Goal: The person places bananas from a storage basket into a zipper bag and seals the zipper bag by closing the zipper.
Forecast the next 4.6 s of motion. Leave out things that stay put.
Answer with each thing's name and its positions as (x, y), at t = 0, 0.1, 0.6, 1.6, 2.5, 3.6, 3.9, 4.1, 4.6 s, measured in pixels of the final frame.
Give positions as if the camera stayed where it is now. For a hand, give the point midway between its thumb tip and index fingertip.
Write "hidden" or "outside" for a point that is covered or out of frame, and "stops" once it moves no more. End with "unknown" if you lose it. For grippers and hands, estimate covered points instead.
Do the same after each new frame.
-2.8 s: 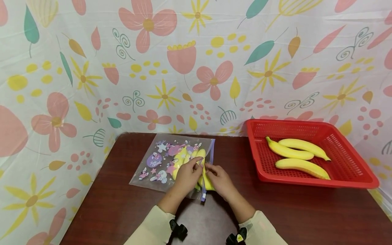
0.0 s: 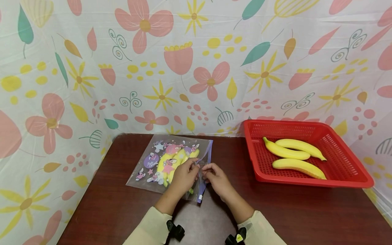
right hand: (210, 172) (210, 171) (209, 170) (216, 161) (230, 150) (256, 141) (262, 140) (266, 141) (274, 144)

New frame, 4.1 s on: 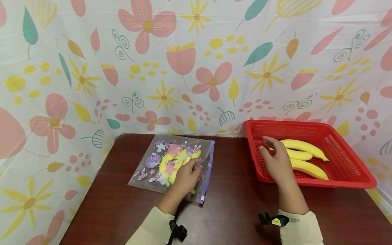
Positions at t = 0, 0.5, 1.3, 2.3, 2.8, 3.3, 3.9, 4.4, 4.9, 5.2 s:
yellow banana: (302, 166) (302, 166) (302, 166) (302, 167) (300, 167) (298, 166) (293, 165) (287, 162) (285, 158) (285, 155)
right hand: (268, 141) (276, 144) (286, 157) (289, 165) unknown

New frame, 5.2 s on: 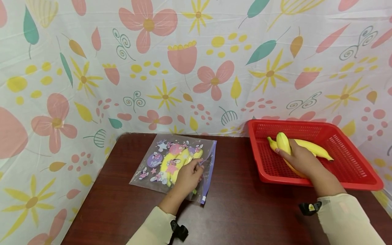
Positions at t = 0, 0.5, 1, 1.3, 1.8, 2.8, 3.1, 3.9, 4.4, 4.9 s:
yellow banana: (288, 156) (288, 154) (286, 151) (285, 151) (281, 152) (266, 157) (261, 159) (246, 165) (237, 168) (230, 171)
right hand: (287, 145) (287, 143) (286, 139) (286, 138) (284, 136) (266, 144) (261, 147) (247, 154) (238, 158) (231, 161)

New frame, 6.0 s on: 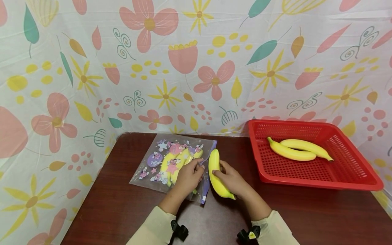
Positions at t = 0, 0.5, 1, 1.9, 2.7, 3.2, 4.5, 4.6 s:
yellow banana: (179, 167) (179, 167) (179, 167) (179, 167) (176, 167) (173, 167) (169, 165) (169, 165)
yellow banana: (216, 176) (212, 176) (210, 177) (203, 171) (198, 171) (194, 170) (187, 167) (187, 167)
yellow banana: (166, 163) (166, 163) (166, 163) (166, 163) (164, 163) (161, 164) (157, 164) (157, 164)
right hand: (220, 166) (217, 166) (216, 168) (214, 169) (212, 174) (210, 177) stops

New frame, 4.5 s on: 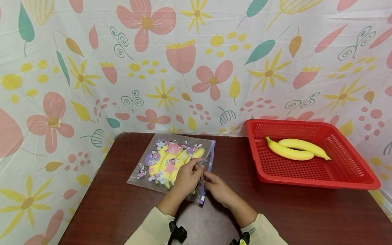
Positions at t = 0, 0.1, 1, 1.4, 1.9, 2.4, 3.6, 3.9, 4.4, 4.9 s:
right hand: (206, 176) (206, 175) (207, 176) (209, 175) (212, 173) (215, 169) (232, 155) (237, 153) (249, 146) (267, 142)

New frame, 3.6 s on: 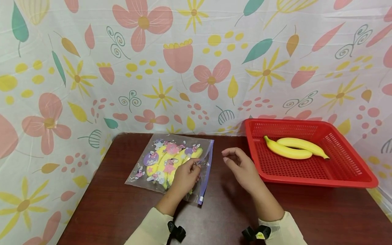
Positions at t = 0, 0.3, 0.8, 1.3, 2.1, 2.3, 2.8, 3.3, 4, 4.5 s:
right hand: (230, 155) (236, 152) (247, 146) (266, 141) (276, 142) (278, 143) (280, 145) (282, 147) (282, 151) (282, 153)

